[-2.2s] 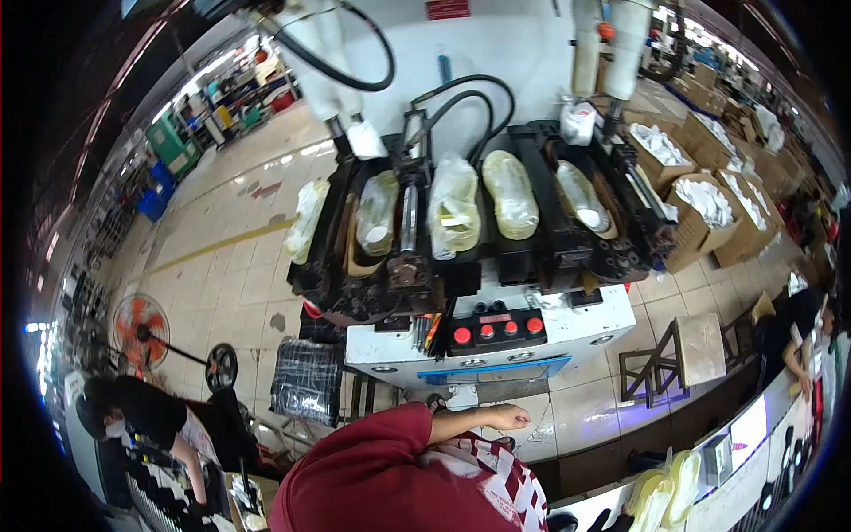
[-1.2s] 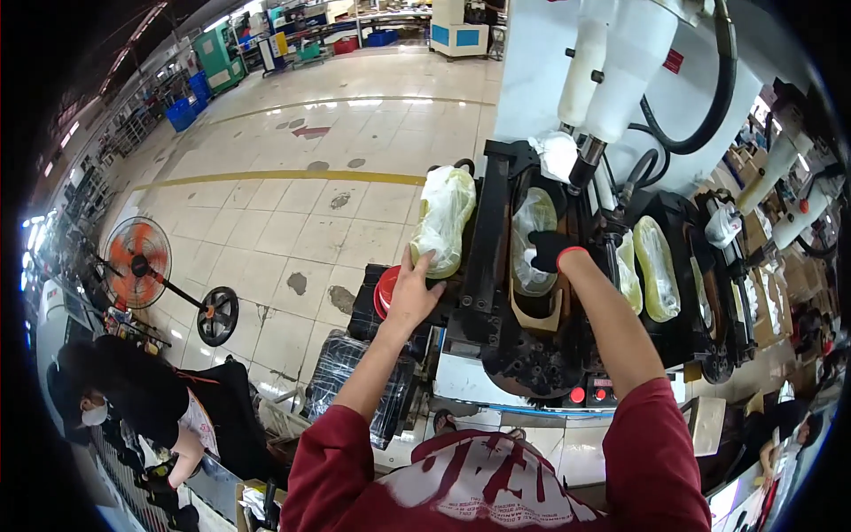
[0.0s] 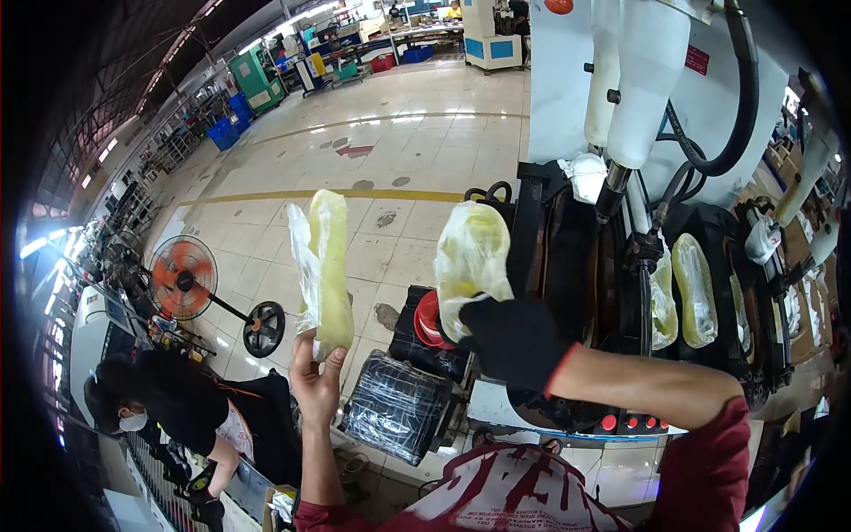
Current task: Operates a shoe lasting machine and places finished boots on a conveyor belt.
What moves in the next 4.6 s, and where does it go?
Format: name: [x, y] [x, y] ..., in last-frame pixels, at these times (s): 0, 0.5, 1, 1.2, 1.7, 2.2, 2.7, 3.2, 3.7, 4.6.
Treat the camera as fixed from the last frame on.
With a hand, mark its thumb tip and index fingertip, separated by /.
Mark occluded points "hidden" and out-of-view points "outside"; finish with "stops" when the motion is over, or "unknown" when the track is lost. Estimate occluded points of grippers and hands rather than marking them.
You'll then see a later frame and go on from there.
plastic-wrapped yellow sole mold: [323, 273] [469, 267] [588, 277] [573, 280] [567, 282] [574, 270] [574, 266] [580, 258] [574, 265] [576, 273]
left hand: [346, 349]/[335, 334] [454, 397]/[435, 377] [594, 340]/[581, 322] [567, 303]/[570, 294] [568, 311]/[566, 307] [556, 323]/[552, 318] [557, 334]/[550, 332] [571, 292]/[552, 276] [582, 275]/[579, 291] [593, 344]/[595, 325]
right hand: [476, 339]/[482, 325] [516, 284]/[514, 280] [610, 264]/[615, 269] [615, 248]/[628, 255] [630, 298]/[637, 297] [590, 306]/[589, 304] [581, 325]/[583, 322] [576, 314]/[579, 306] [594, 282]/[600, 275] [585, 273]/[583, 259]

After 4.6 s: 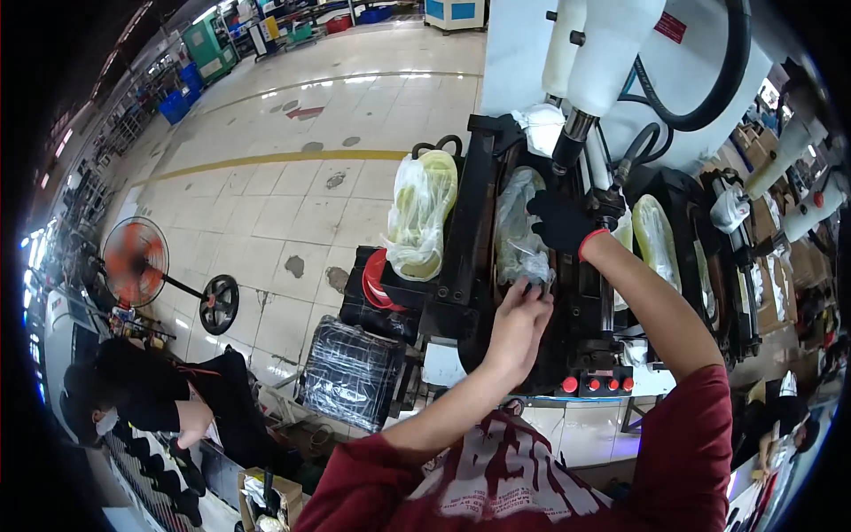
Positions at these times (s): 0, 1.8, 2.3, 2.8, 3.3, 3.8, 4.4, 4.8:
plastic-wrapped yellow sole mold: [523, 233] [492, 222] [504, 234] [519, 249] [539, 270] stops
black ankle boot: hidden outside outside outside [736, 453] [637, 431] [542, 243] [538, 217]
left hand: [543, 307]/[545, 286] [518, 213]/[518, 208] [638, 492]/[644, 483] outside/[620, 517] [656, 468]/[677, 483] [527, 363]/[522, 329] [531, 218]/[509, 198] [538, 225]/[507, 217]
right hand: [533, 233]/[531, 218] [551, 511]/[551, 508] outside outside [621, 519]/[634, 507] [677, 451]/[681, 442] [614, 464]/[619, 453] [585, 457]/[589, 446]

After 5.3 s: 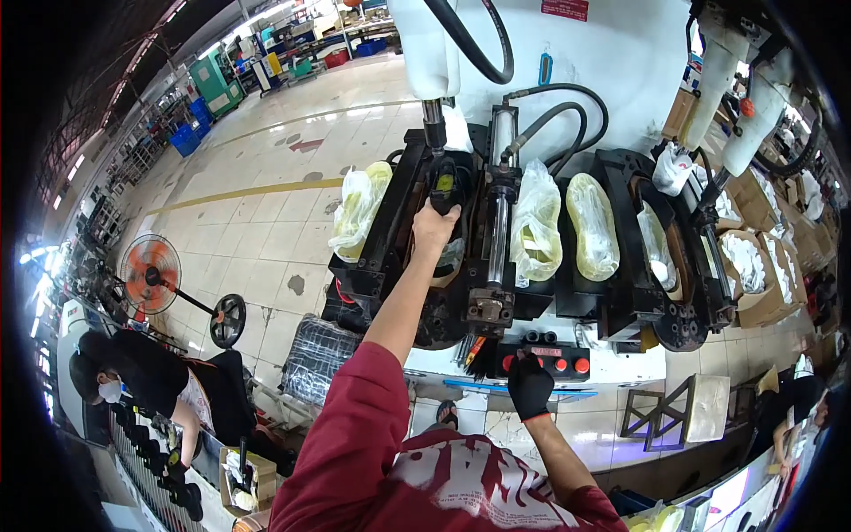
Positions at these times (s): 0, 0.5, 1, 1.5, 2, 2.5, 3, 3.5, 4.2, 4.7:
black ankle boot: [447, 193] [454, 161] stops
black ankle boot: outside outside outside outside outside outside hidden hidden outside [711, 499]
left hand: [459, 207]/[436, 198] [398, 245]/[388, 214] [489, 435]/[485, 443] [514, 447]/[514, 451] [515, 418]/[511, 419] [565, 472]/[563, 470] [588, 477]/[590, 475] [637, 341]/[633, 339] [646, 362]/[646, 356] [649, 457]/[655, 439]
right hand: [516, 362]/[520, 353] [503, 398]/[507, 391] [516, 426]/[516, 426] [551, 493]/[548, 494] outside outside unknown

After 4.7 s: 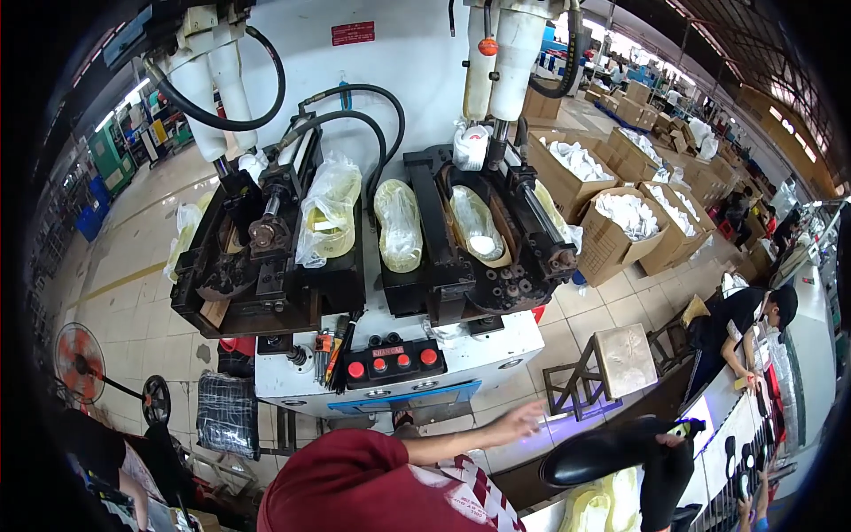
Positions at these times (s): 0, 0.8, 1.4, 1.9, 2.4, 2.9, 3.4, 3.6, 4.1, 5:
black ankle boot: [614, 452] [553, 315] [470, 203] [468, 204] [467, 204] [446, 182] [446, 182] [446, 182] hidden hidden
left hand: [539, 426]/[544, 406] [530, 305]/[564, 325] [361, 418]/[368, 416] [347, 440]/[351, 433] [392, 409]/[398, 405] [397, 406]/[403, 397] [426, 414]/[439, 406] [426, 411]/[439, 406] [445, 430]/[448, 433] [470, 448]/[467, 442]
right hand: [657, 450]/[658, 444] [561, 373]/[580, 353] [499, 198]/[503, 194] [475, 223]/[487, 222] [472, 222]/[482, 215] [468, 309]/[469, 282] [490, 311]/[481, 287] [494, 317]/[486, 298] [507, 417]/[508, 409] outside

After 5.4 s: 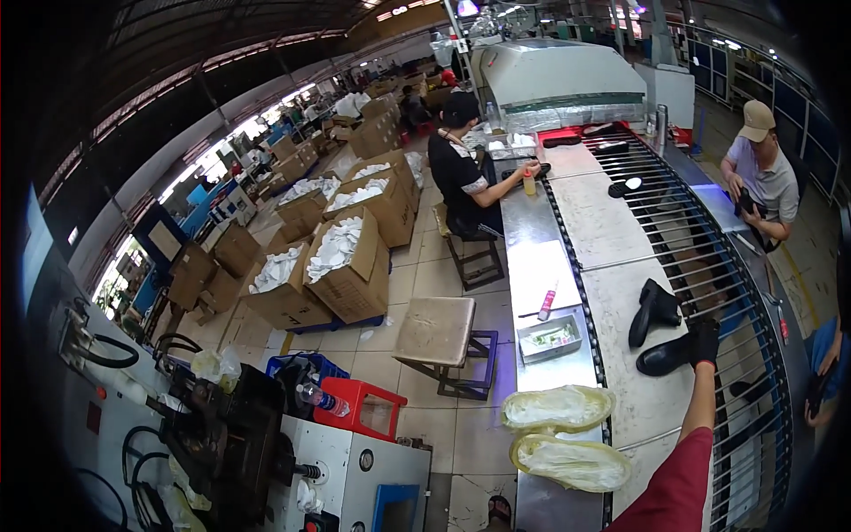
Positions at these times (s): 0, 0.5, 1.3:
black ankle boot: [672, 352] [669, 388] [633, 508]
right hand: [700, 333]/[700, 330] [683, 365]/[693, 360] [668, 490]/[678, 492]

